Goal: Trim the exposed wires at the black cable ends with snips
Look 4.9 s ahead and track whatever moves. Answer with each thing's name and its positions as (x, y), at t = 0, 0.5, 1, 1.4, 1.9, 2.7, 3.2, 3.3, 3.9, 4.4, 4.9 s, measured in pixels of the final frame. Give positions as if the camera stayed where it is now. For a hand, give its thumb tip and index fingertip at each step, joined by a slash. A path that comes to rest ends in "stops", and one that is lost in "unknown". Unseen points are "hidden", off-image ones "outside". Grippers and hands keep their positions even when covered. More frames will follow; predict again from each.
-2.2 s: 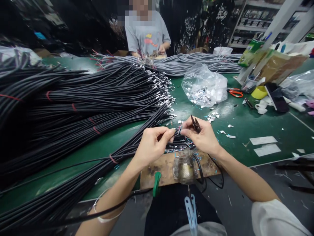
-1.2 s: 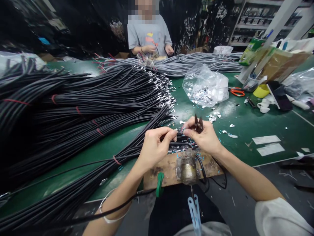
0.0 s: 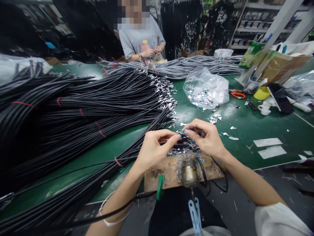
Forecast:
black thread snips: (201, 134) (204, 136) (199, 136) (199, 137) (205, 132) (195, 126) (199, 136) (199, 137) (199, 136) (198, 138) (200, 129)
left hand: (181, 137)/(181, 140) (179, 138)/(179, 142) (178, 136)/(178, 141) (178, 136)/(178, 141) (172, 134)/(177, 135) (173, 136)/(179, 129) (171, 136)/(176, 132) (172, 137)/(177, 133) (174, 135)/(175, 130) (173, 131)/(174, 141) (176, 134)/(176, 140)
right hand: (185, 132)/(184, 133) (188, 132)/(184, 132) (185, 134)/(182, 136) (185, 135)/(180, 134) (188, 131)/(183, 130) (185, 128)/(180, 125) (185, 133)/(175, 130) (185, 134)/(176, 131) (185, 132)/(177, 128) (184, 134)/(176, 130) (183, 133)/(184, 131)

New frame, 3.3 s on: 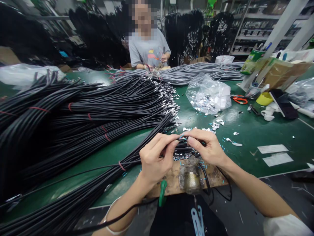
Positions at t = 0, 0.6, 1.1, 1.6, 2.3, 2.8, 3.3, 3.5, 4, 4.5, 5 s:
black thread snips: (202, 142) (202, 141) (201, 143) (203, 135) (196, 133) (196, 137) (207, 143) (202, 152) (203, 147) (195, 140) (230, 114)
left hand: (175, 142)/(180, 138) (177, 140)/(178, 135) (177, 137)/(177, 146) (179, 139)/(179, 145) (181, 139)/(181, 144) (183, 140)/(176, 153) (179, 137)/(170, 152) (182, 138)/(170, 153) (182, 138)/(171, 153) (183, 138)/(178, 150) (179, 135)/(175, 149)
right hand: (188, 140)/(179, 137) (188, 137)/(180, 133) (186, 140)/(179, 136) (185, 138)/(187, 136) (185, 139)/(186, 140) (183, 144)/(186, 145) (189, 137)/(189, 136) (187, 143)/(185, 140) (186, 142)/(185, 141) (195, 138)/(188, 138) (211, 119)/(207, 122)

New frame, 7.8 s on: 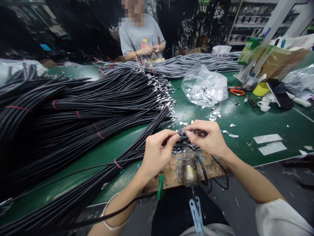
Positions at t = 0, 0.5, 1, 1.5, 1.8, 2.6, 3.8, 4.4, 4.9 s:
black thread snips: (199, 134) (196, 144) (196, 125) (196, 137) (197, 134) (187, 133) (198, 134) (202, 128) (202, 134)
black cable with stripped end: (179, 134) (178, 133) (179, 136) (176, 133) (164, 129) hidden hidden hidden hidden
black cable with stripped end: hidden hidden hidden hidden hidden (159, 115) (175, 129) (172, 128) (178, 130)
left hand: (178, 136)/(179, 139) (177, 135)/(179, 139) (178, 137)/(179, 140) (177, 133)/(177, 142) (161, 120)/(168, 128) (159, 117)/(159, 113) (174, 130)/(173, 131) (173, 129)/(176, 134) (177, 131)/(179, 132)
right hand: (187, 133)/(183, 134) (191, 134)/(184, 130) (183, 136)/(186, 137) (186, 135)/(180, 133) (190, 132)/(184, 131) (184, 133)/(176, 131) (184, 130)/(175, 127) (188, 127)/(183, 123) (188, 131)/(182, 131)

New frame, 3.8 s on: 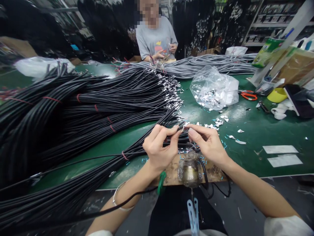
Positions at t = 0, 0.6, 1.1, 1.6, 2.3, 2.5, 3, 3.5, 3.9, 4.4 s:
black thread snips: (202, 136) (206, 131) (205, 137) (224, 124) (205, 133) (205, 136) (199, 138) (208, 131) (194, 124) (202, 136)
black cable with stripped end: (179, 129) (177, 128) (182, 131) (182, 132) (184, 133) (183, 131) (184, 135) (181, 133) (176, 133) (176, 132)
left hand: (178, 130)/(178, 130) (177, 129)/(180, 134) (181, 131)/(183, 132) (183, 130)/(183, 142) (184, 134)/(185, 141) (183, 134)/(184, 135) (185, 138)/(184, 139) (177, 135)/(178, 140) (173, 133)/(175, 137) (171, 133)/(174, 138)
right hand: (188, 131)/(180, 127) (192, 128)/(188, 124) (192, 133)/(186, 132) (210, 122)/(203, 117) (192, 129)/(187, 130) (190, 132)/(188, 131) (191, 134)/(187, 132) (190, 129)/(191, 139) (193, 129)/(187, 124) (191, 132)/(181, 129)

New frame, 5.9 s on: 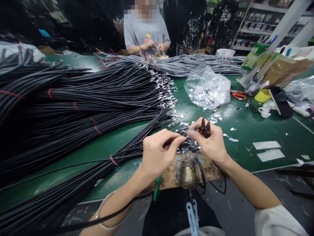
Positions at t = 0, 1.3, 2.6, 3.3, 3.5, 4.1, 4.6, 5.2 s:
black thread snips: (205, 129) (203, 126) (207, 123) (206, 122) (217, 114) (204, 137) (204, 137) (208, 134)
black cable with stripped end: (184, 136) (183, 133) (185, 135) (181, 133) (177, 130) (176, 131) (176, 133) (179, 135)
left hand: (182, 136)/(182, 141) (181, 133)/(180, 139) (183, 134)/(182, 137) (184, 130)/(178, 145) (181, 129)/(177, 143) (170, 132)/(173, 132) (172, 135)/(174, 135) (176, 133)/(178, 143)
right hand: (185, 132)/(189, 134) (186, 130)/(190, 132) (188, 133)/(191, 132) (199, 119)/(201, 124) (205, 113)/(202, 117) (190, 132)/(181, 128) (189, 133)/(181, 129) (190, 131)/(189, 127)

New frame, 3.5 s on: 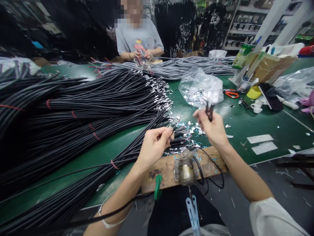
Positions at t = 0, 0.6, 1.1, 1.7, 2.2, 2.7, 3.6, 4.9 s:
black thread snips: (210, 112) (198, 134) (198, 134) (202, 131) (197, 126) (233, 106) (203, 123) (198, 136)
black cable with stripped end: (173, 130) (171, 131) (172, 132) (175, 134) (181, 134) (175, 133) (182, 137) (172, 134)
left hand: (177, 128)/(174, 142) (167, 132)/(168, 131) (168, 134)/(169, 134) (172, 132)/(174, 142) (178, 134)/(178, 137) (175, 131)/(174, 143) (181, 139)/(178, 142) (167, 136)/(172, 135)
right hand: (198, 111)/(196, 116) (184, 130)/(177, 127) (184, 131)/(176, 129) (185, 130)/(183, 126) (181, 131)/(186, 131) (210, 109)/(208, 114) (184, 130)/(187, 131) (184, 132)/(175, 132)

